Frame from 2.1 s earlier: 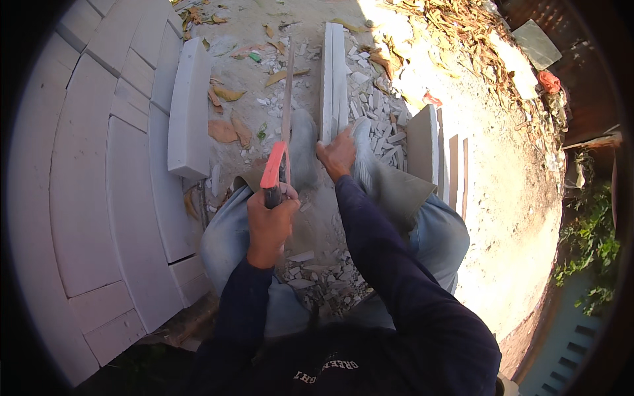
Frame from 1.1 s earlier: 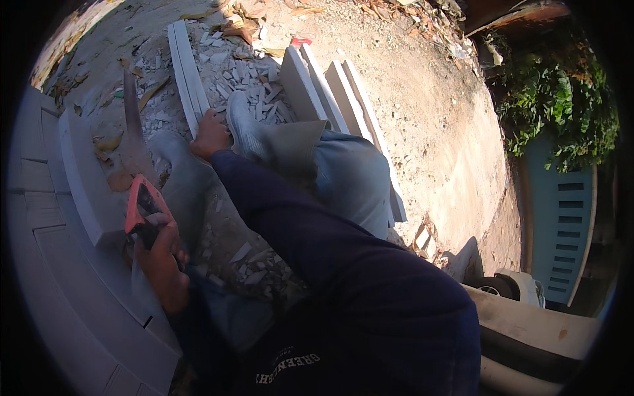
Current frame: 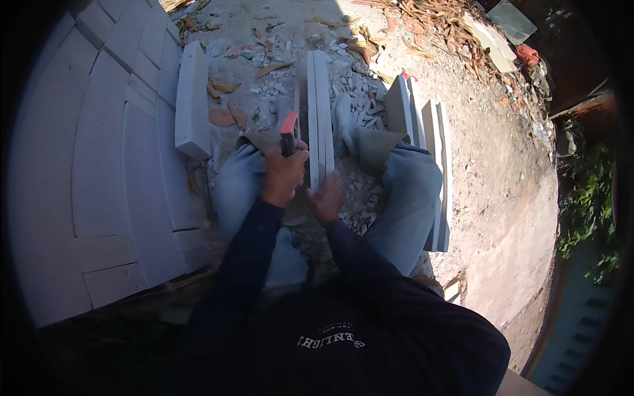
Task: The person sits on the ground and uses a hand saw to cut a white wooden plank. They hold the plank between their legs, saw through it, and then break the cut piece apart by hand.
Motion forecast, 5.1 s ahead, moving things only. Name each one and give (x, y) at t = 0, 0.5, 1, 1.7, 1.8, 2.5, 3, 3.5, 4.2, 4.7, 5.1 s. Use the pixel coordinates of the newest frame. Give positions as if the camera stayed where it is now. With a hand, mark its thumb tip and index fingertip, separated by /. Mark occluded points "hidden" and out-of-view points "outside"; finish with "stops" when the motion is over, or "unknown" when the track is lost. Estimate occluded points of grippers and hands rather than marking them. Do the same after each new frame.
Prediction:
hand saw with red handle: (296, 102) (300, 113) (319, 123) (316, 118) (317, 117) (320, 123) (318, 112) (317, 107) (316, 75) (314, 80) (318, 114)
left hand: (306, 151)/(305, 147) (305, 167)/(303, 162) (326, 172)/(322, 167) (338, 170)/(327, 157) (337, 171)/(327, 157) (343, 176)/(326, 159) (342, 160)/(324, 145) (333, 157)/(319, 146) (335, 118)/(326, 112) (341, 121)/(329, 115) (343, 153)/(330, 144)
right hand: (308, 190)/(335, 171) (305, 192)/(330, 174) (329, 147)/(338, 140) (307, 160)/(324, 134) (306, 161)/(323, 134) (312, 156)/(325, 137) (316, 148)/(322, 127) (313, 140)/(319, 123) (317, 102)/(318, 91) (321, 109)/(322, 97) (321, 141)/(324, 122)

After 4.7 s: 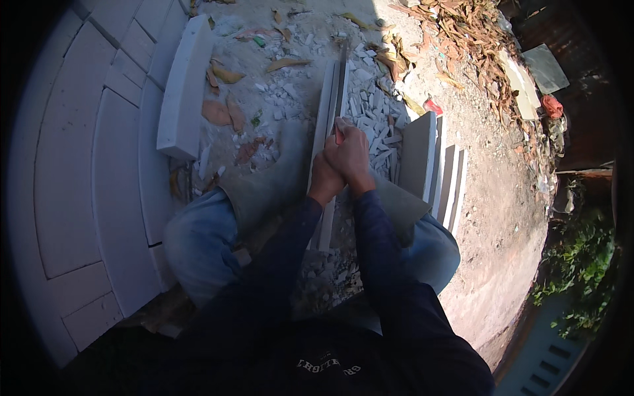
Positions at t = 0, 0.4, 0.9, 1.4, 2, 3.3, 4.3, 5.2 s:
hand saw with red handle: (339, 102) (335, 147) (343, 107) (342, 88) (342, 92) (336, 149) (338, 98) (344, 111)
left hand: (359, 161)/(346, 147) (354, 201)/(341, 184) (360, 165)/(347, 155) (361, 140)/(349, 132) (360, 144)/(348, 135) (357, 203)/(345, 190) (355, 153)/(346, 147) (361, 170)/(349, 158)
right hand: (340, 141)/(343, 124) (332, 183)/(340, 159) (338, 145)/(343, 133) (341, 120)/(343, 108) (339, 125)/(342, 116) (334, 188)/(338, 164) (334, 133)/(338, 122) (339, 150)/(343, 133)

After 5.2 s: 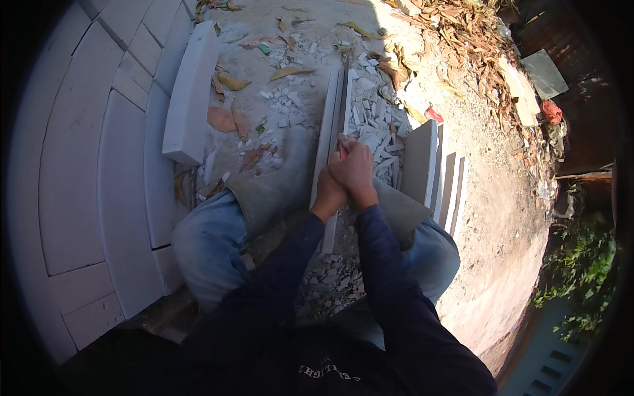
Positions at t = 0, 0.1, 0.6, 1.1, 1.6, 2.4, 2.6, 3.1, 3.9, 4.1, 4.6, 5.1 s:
hand saw with red handle: (343, 119) (345, 87) (339, 149) (333, 189) (333, 194) (342, 150) (336, 170) (334, 188) (335, 165) (333, 202) (334, 209) (343, 165)
left hand: (360, 177)/(348, 165) (359, 136)/(350, 135) (355, 209)/(339, 188) (349, 246)/(334, 229) (351, 260)/(335, 240) (354, 205)/(341, 193) (353, 236)/(342, 222) (358, 257)/(342, 239) (349, 228)/(340, 219) (349, 267)/(338, 250) (350, 266)/(338, 250) (357, 224)/(347, 210)
right hand: (339, 157)/(342, 140) (341, 118)/(344, 113) (329, 193)/(337, 171) (323, 237)/(333, 208) (326, 248)/(332, 221) (333, 191)/(337, 168) (330, 217)/(334, 193) (332, 238)/(336, 213) (329, 213)/(332, 190) (328, 251)/(332, 226) (327, 259)/(333, 231) (341, 206)/(352, 182)

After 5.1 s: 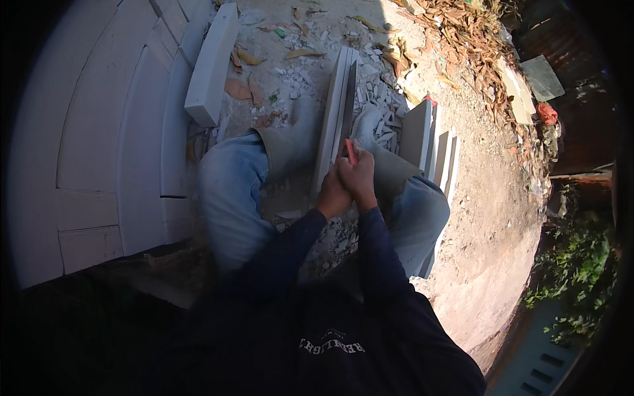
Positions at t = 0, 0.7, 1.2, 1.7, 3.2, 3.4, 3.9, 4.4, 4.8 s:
hand saw with red handle: (347, 126) (341, 167) (334, 177) (337, 175) (338, 169) (334, 158) (331, 169) (334, 182) (333, 156)
left hand: (357, 180)/(348, 169) (356, 230)/(344, 215) (349, 214)/(339, 201) (347, 227)/(336, 216) (347, 230)/(338, 216) (348, 219)/(338, 206) (342, 225)/(332, 210) (347, 237)/(336, 221) (346, 217)/(337, 204)
right hand: (344, 160)/(354, 141) (336, 211)/(342, 187) (324, 216)/(333, 191) (327, 216)/(333, 193) (330, 211)/(336, 189) (330, 201)/(336, 177) (323, 214)/(330, 189) (327, 231)/(334, 205) (328, 198)/(333, 175)

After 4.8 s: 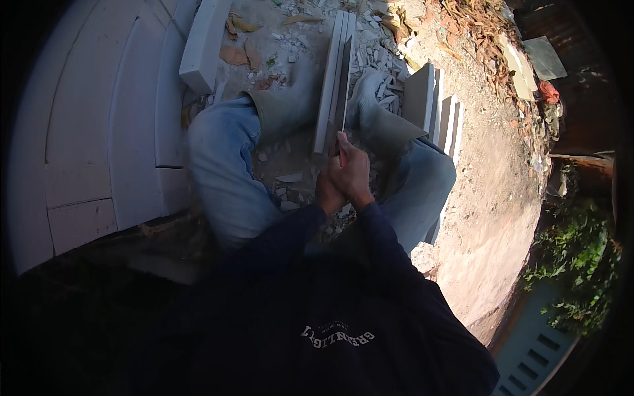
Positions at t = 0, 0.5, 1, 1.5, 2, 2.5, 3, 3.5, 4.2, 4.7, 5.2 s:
hand saw with red handle: (341, 114) (341, 133) (338, 145) (342, 149) (344, 128) (343, 114) (340, 113) (340, 121) (337, 166) (340, 161) (341, 141)
left hand: (354, 177)/(344, 164) (353, 196)/(342, 175) (348, 200)/(336, 185) (354, 205)/(346, 190) (354, 190)/(345, 174) (348, 177)/(338, 163) (354, 175)/(344, 160) (350, 183)/(341, 171) (344, 221)/(337, 207) (348, 215)/(341, 199) (349, 200)/(342, 181)
right hand: (336, 157)/(341, 133) (334, 181)/(338, 156) (327, 189)/(333, 161) (334, 194)/(341, 168) (334, 174)/(342, 147) (328, 161)/(339, 135) (335, 154)/(340, 131) (331, 163)/(338, 138) (323, 211)/(333, 182) (328, 202)/(335, 174) (327, 191)/(336, 161)

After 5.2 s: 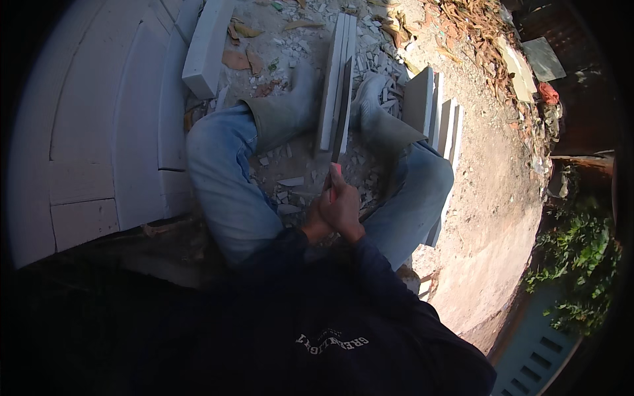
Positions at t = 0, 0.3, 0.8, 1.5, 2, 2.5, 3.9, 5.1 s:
hand saw with red handle: (338, 145) (336, 145) (336, 158) (339, 126) stops
left hand: (347, 202)/(340, 185) (345, 210)/(339, 194) (346, 221)/(339, 205) (353, 185)/(347, 173) (354, 188)/(346, 176) (354, 186)/(346, 172) (358, 182)/(349, 171) (351, 184)/(344, 170)
right hand: (325, 194)/(333, 164) (327, 194)/(333, 167) (328, 204)/(333, 177) (336, 167)/(339, 141) (334, 173)/(339, 144) (336, 169)/(340, 142) (336, 169)/(341, 141) (329, 170)/(345, 145)

